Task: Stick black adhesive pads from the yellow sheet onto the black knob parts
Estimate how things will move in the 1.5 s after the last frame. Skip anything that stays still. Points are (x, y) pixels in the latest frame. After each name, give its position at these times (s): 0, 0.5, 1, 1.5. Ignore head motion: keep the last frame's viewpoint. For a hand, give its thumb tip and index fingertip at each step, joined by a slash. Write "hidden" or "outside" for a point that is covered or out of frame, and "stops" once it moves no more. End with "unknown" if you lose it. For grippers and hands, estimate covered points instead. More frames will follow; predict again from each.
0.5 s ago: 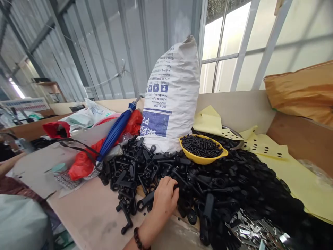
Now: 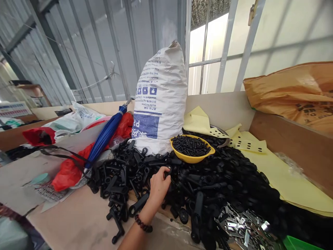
black plastic crank knob: (166, 174) outside outside outside
left hand: (168, 177)/(170, 172) outside outside outside

